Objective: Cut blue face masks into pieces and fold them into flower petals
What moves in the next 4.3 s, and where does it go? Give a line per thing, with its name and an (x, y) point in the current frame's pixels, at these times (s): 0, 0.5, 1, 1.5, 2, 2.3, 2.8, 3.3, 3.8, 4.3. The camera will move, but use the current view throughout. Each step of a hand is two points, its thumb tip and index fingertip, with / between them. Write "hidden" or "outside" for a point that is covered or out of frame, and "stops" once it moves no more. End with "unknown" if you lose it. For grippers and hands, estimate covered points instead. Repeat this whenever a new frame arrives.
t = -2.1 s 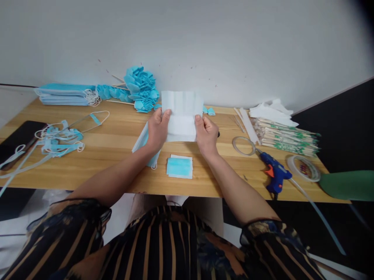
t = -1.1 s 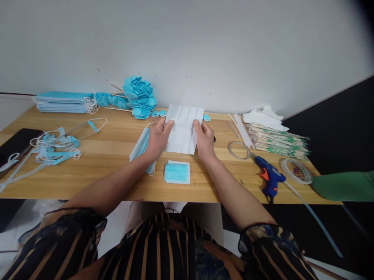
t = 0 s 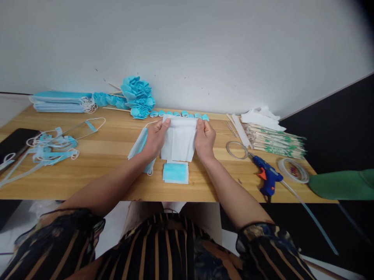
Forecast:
blue and white mask fabric piece: (179, 138) (182, 135) (179, 129) (182, 125) (183, 120) (184, 121) (181, 120) (183, 129) (182, 132) (181, 127)
right hand: (200, 117)/(202, 133) (202, 114)/(200, 130) (193, 118)/(194, 130) (196, 118)/(200, 132) (199, 116)/(204, 132) (199, 116)/(203, 130) (194, 117)/(195, 121) (198, 125)/(199, 125) (198, 124)/(196, 129) (191, 128)/(192, 115)

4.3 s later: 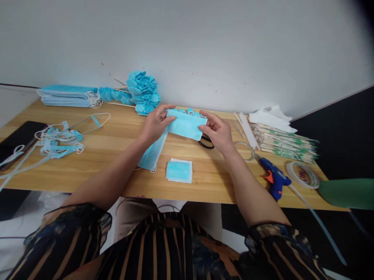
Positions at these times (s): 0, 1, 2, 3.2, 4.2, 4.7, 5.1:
blue and white mask fabric piece: (186, 125) (189, 140) (192, 137) (196, 134) (199, 128) stops
left hand: (176, 118)/(175, 109) (191, 129)/(188, 108) (190, 139)/(188, 136) (189, 135)/(178, 139) (189, 126)/(179, 129) (193, 131)/(184, 132) (191, 129)/(183, 131)
right hand: (197, 127)/(198, 113) (191, 128)/(195, 133) (200, 123)/(200, 127) (207, 120)/(209, 111) (219, 113)/(218, 120) stops

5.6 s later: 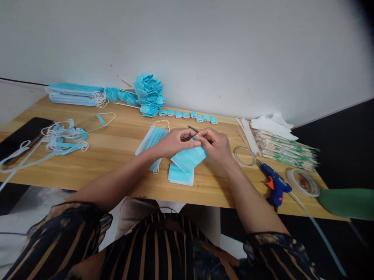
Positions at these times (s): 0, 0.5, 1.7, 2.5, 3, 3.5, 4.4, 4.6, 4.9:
blue and white mask fabric piece: (189, 156) (187, 128) (192, 143) (203, 133) (204, 134) (204, 134) (193, 142) (191, 133) (190, 130)
left hand: (202, 142)/(194, 143) (186, 118)/(185, 119) (194, 134)/(189, 140) (191, 132)/(188, 135) (192, 133)/(186, 136) (191, 136)/(187, 139) (195, 136)/(192, 140) (195, 127)/(193, 128) (191, 122)/(189, 124)
right hand: (193, 137)/(196, 141) (184, 140)/(183, 136) (192, 134)/(192, 131) (218, 120)/(216, 124) (218, 121)/(217, 126) (218, 121)/(217, 126) (196, 135)/(193, 131) (194, 136)/(196, 113) (185, 138)/(186, 130)

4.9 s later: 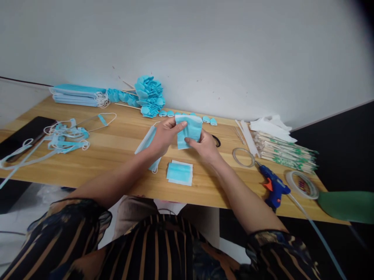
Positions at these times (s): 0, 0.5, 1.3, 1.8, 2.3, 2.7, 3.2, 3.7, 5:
blue and white mask fabric piece: (189, 131) (176, 125) (181, 129) (179, 127) (180, 130) (182, 131) (169, 120) (177, 127) (176, 121)
left hand: (189, 123)/(187, 125) (174, 110)/(172, 119) (180, 114)/(173, 125) (174, 113)/(170, 121) (178, 116)/(173, 122) (180, 116)/(174, 124) (166, 105)/(161, 115) (173, 112)/(169, 121) (176, 111)/(174, 112)
right hand: (184, 139)/(185, 131) (170, 140)/(171, 133) (192, 111)/(192, 130) (193, 115)/(188, 132) (199, 113)/(192, 128) (199, 112)/(195, 128) (166, 134)/(174, 143) (186, 117)/(187, 131) (175, 125)/(182, 113)

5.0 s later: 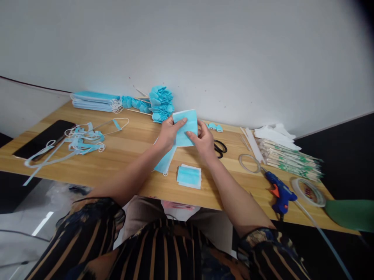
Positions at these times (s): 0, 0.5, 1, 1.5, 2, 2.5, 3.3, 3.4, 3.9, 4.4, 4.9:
blue and white mask fabric piece: (186, 128) (182, 124) (178, 126) (179, 127) (183, 133) (188, 139) (198, 136) (199, 135) (202, 135) (201, 135) (200, 138)
left hand: (189, 119)/(185, 119) (179, 110)/(178, 117) (173, 111)/(171, 123) (175, 110)/(171, 122) (185, 116)/(178, 125) (196, 128)/(191, 128) (195, 132)/(187, 138) (193, 132)/(187, 137) (193, 133)/(184, 139) (193, 134)/(191, 135) (199, 139)/(195, 136)
right hand: (186, 131)/(192, 120) (182, 137)/(184, 125) (178, 139)/(178, 132) (176, 139)/(177, 133) (199, 125)/(189, 121) (196, 126)/(196, 131) (212, 119)/(209, 126) (214, 119)/(211, 126) (218, 117)/(215, 126) (214, 118)/(212, 125) (208, 121)/(207, 127)

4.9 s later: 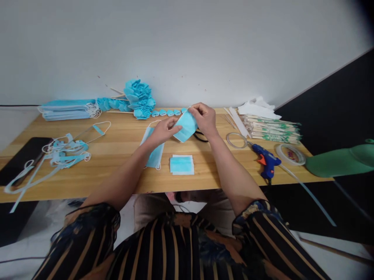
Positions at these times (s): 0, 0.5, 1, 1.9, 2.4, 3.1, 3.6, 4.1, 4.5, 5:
blue and white mask fabric piece: (186, 126) (179, 135) (170, 114) (171, 123) (177, 131) (175, 127) (169, 123) (165, 119) (167, 123) (177, 137)
left hand: (184, 127)/(181, 125) (181, 121)/(177, 124) (162, 105)/(163, 109) unknown
right hand: (190, 107)/(190, 113) (176, 117)/(178, 115) (169, 129)/(175, 131) (180, 112)/(176, 113) (177, 115)/(182, 121) (189, 104)/(182, 118) (180, 110)/(183, 124) (166, 133)/(175, 135) (173, 125)/(176, 131) (175, 121)/(177, 122)

